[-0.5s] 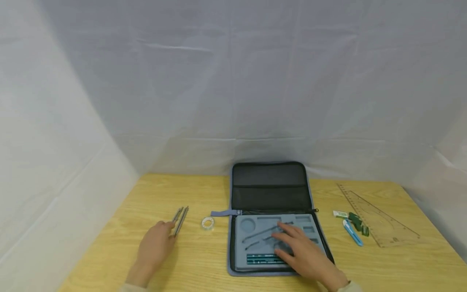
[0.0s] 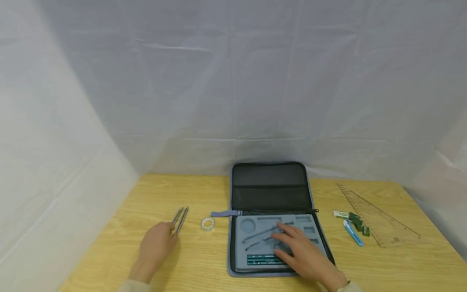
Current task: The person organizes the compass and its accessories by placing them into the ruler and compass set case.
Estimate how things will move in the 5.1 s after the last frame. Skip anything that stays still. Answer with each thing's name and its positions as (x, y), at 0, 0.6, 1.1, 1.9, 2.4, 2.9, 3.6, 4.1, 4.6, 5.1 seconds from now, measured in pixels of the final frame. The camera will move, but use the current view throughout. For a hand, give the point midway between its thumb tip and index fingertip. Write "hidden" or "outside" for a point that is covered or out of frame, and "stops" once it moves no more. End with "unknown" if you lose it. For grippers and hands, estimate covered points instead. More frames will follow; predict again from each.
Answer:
silver metal compass: (173, 223) (175, 221) (175, 220) (176, 219) (175, 220) (179, 228) (207, 210) (239, 219) (266, 228) (275, 238)
silver metal compass: (179, 226) (179, 227) (179, 227) (182, 230) (182, 230) (176, 231) (162, 233) stops
left hand: (171, 230) (174, 224) (176, 233) (176, 231) (178, 230) (178, 229) (207, 204) (237, 210) (268, 220) (278, 230)
right hand: (265, 241) (267, 241) (268, 241) (269, 241) (262, 243) (265, 243) (272, 241) (281, 239) (291, 238) (297, 239)

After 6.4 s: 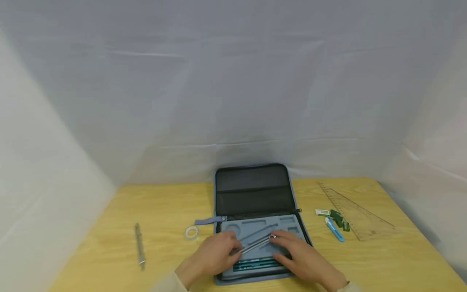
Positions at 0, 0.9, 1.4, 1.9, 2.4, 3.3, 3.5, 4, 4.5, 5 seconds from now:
silver metal compass: (140, 246) (140, 246) (140, 246) (140, 246) (134, 251) (132, 254) (136, 253) (135, 254) (136, 257) (142, 255)
left hand: (235, 249) (229, 250) (202, 239) (163, 239) (145, 240) (137, 247) (138, 247) (136, 250) (138, 253) (141, 252)
right hand: (263, 244) (256, 246) (252, 244) (249, 244) (239, 244) (232, 246) (232, 246) (235, 247) stops

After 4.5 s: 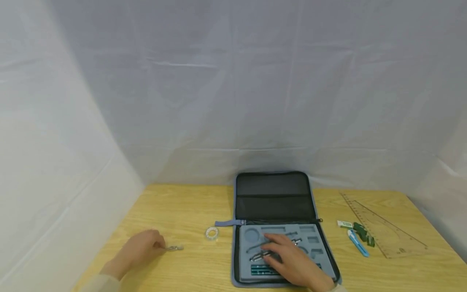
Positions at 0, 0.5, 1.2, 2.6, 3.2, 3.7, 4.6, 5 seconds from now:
silver metal compass: (165, 248) (169, 248) (170, 253) (170, 253) (190, 242) (220, 235) (281, 234) (288, 235)
left hand: (162, 247) (165, 247) (166, 252) (165, 251) (186, 238) (212, 230) (263, 232) (272, 235)
right hand: (254, 250) (255, 251) (257, 252) (259, 250) (272, 247) (283, 245) (301, 247) (305, 248)

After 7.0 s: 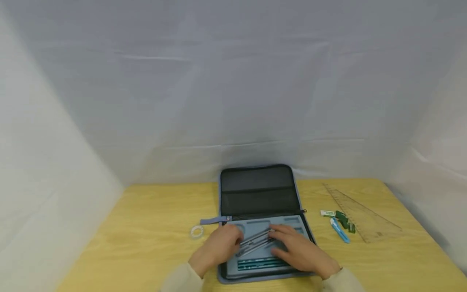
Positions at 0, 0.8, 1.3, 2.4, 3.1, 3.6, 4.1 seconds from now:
left hand: (234, 242) (236, 247) (235, 244) (193, 223) (192, 227) stops
right hand: (262, 239) (256, 240) (254, 241) (235, 234) (231, 236) (235, 237) (238, 238)

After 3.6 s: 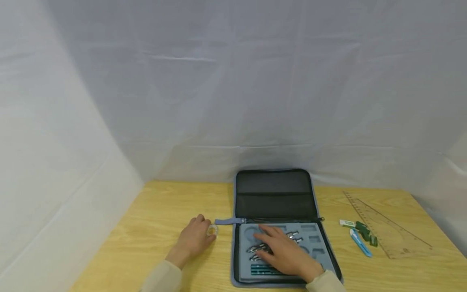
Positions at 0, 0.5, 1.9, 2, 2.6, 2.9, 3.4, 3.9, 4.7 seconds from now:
small roll of clear tape: (212, 230) (212, 230) (247, 227) (248, 228) (251, 232) stops
left hand: (208, 228) (207, 228) (243, 224) (244, 225) (248, 229) (247, 229) (240, 226) (242, 239) (239, 237)
right hand: (248, 240) (252, 241) (269, 241) unknown

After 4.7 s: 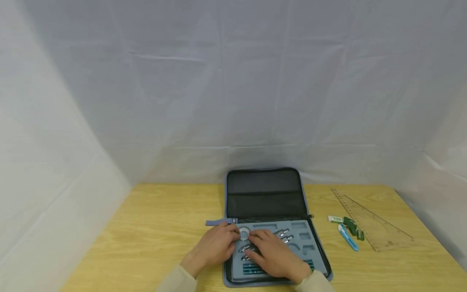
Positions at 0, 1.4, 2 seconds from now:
left hand: (232, 238) (235, 232) (250, 232)
right hand: (240, 240) (254, 236) (286, 230)

